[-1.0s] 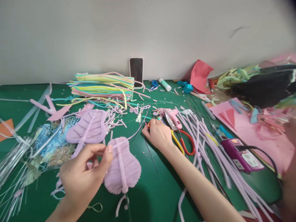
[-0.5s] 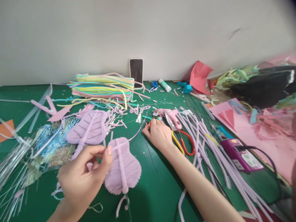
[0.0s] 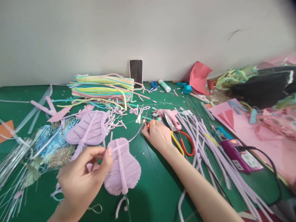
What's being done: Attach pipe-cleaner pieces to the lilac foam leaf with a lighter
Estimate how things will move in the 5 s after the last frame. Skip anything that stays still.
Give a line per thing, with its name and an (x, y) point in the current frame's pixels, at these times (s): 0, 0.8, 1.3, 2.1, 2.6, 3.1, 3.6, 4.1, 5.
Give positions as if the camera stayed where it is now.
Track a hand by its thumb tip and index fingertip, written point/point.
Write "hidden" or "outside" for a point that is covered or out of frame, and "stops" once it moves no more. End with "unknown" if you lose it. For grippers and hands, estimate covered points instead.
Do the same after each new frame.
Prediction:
orange lighter: (148, 125) (143, 132) (144, 131) (140, 138) (136, 141) (141, 136) (154, 127) (155, 129) (149, 132)
thin lilac pipe cleaner: (131, 140) (128, 137) (129, 137) (127, 137) (129, 136) (127, 136) (111, 125) (108, 126) (114, 126)
left hand: (109, 150)/(106, 155) (107, 146)/(104, 150) (107, 146)/(104, 150) (108, 145)/(105, 150) (110, 144)/(108, 150) (109, 145)/(107, 150) (81, 130)/(82, 136) (79, 126)/(78, 138) (87, 128)/(86, 135)
right hand: (147, 126)/(150, 128) (143, 132)/(146, 135) (143, 131)/(147, 133) (139, 138)/(142, 141) (136, 142)/(139, 145) (141, 135)/(144, 138) (147, 127)/(155, 132) (148, 126)/(157, 135) (143, 130)/(152, 138)

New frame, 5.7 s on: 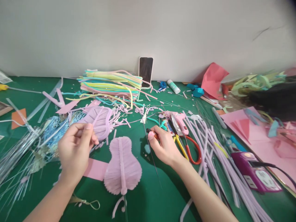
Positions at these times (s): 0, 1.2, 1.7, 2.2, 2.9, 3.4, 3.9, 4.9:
orange lighter: (153, 134) (150, 130) (150, 131) (151, 130) (154, 127) (154, 127) (154, 127) (146, 136)
thin lilac pipe cleaner: (120, 125) hidden (130, 137) (130, 137) (131, 137) (131, 137) (131, 137) hidden
right hand: (149, 133)/(153, 140) (150, 132)/(152, 136) (149, 131)/(152, 134) (150, 130)/(153, 133) (152, 127)/(155, 130) (153, 127)/(155, 130) (153, 127)/(155, 130) (144, 138)/(147, 141)

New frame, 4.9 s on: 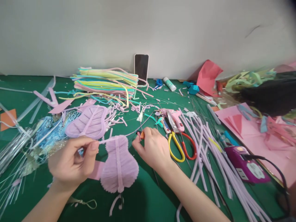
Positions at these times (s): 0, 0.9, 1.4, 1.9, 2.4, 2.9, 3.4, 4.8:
orange lighter: (142, 134) (138, 138) (136, 140) (134, 142) (133, 143) (151, 126) stops
thin lilac pipe cleaner: hidden (129, 135) (132, 133) (132, 133) (132, 133) (121, 128) (124, 129) (123, 130)
right hand: (140, 136)/(143, 138) (136, 139)/(139, 142) (135, 141)/(138, 144) (134, 143)/(136, 146) (130, 144)/(134, 146) (162, 135)/(156, 137) (230, 153)/(215, 150) (158, 136)/(157, 137)

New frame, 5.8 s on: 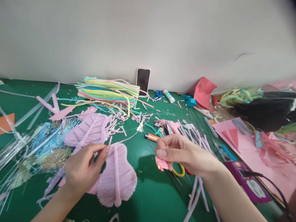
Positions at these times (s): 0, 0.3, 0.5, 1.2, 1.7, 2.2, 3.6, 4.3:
orange lighter: (152, 138) (152, 138) (152, 138) (151, 138) (151, 137) (149, 148) (150, 142) (148, 140)
small pink scrap: (161, 163) (161, 162) (144, 161) hidden hidden hidden hidden (141, 145)
right hand: (156, 155)/(167, 161) (153, 153)/(164, 161) (145, 154)/(149, 163) (157, 140)/(157, 141) (152, 137)/(154, 137) (146, 142)/(150, 145) (143, 140)/(150, 144) (139, 145)/(145, 146)

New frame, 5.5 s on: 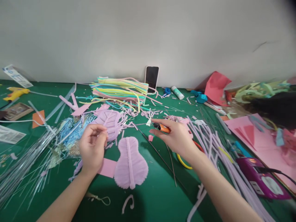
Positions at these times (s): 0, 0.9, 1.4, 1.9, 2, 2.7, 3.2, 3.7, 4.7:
orange lighter: (163, 128) (146, 123) (156, 124) (177, 162) (173, 156) (170, 140) (181, 127) (170, 124) (156, 130)
thin lilac pipe cleaner: (129, 126) (138, 141) (141, 136) (149, 145) (149, 146) (147, 139) (144, 131) (139, 124) (136, 125)
left hand: (105, 131)/(105, 131) (135, 141)/(137, 137) (139, 149)/(140, 147) (133, 140)/(135, 140) (133, 140)/(136, 141) (134, 143)/(136, 143) (127, 136)/(127, 139) (121, 134)/(120, 137) (125, 136)/(125, 138)
right hand: (150, 130)/(149, 123) (135, 121)/(131, 124) (141, 126)/(144, 129) (163, 159)/(164, 161) (166, 155)/(163, 149) (164, 140)/(161, 137) (174, 127)/(177, 135) (169, 126)/(164, 129) (156, 124)/(156, 135)

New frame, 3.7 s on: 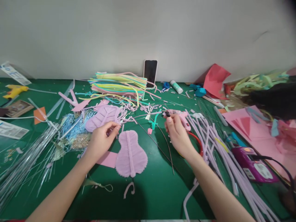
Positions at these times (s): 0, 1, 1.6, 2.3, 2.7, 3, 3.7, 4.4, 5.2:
orange lighter: (168, 117) (155, 123) (153, 124) (158, 127) (161, 121) (161, 122) (161, 123) (158, 121) (158, 125)
thin lilac pipe cleaner: (138, 117) (135, 119) (135, 119) (133, 114) (131, 116) (131, 114) hidden hidden hidden
small pink scrap: (150, 131) (150, 131) (150, 131) (150, 131) (150, 131) (150, 131) (151, 132) (154, 122) (155, 126)
left hand: (120, 127)/(120, 130) (125, 129)/(125, 131) (126, 129)/(125, 131) (123, 127)/(122, 129) (122, 126)/(122, 128) (120, 127)/(121, 124) (155, 133)/(149, 132) (155, 123)/(154, 125) (151, 128)/(156, 125)
right hand: (167, 118)/(163, 121) (155, 117)/(155, 128) (152, 123)/(154, 129) (155, 136)/(157, 121) (162, 129)/(165, 133) (158, 124)/(163, 123) (161, 125)/(161, 128) (160, 124)/(156, 128) (155, 127)/(154, 128)

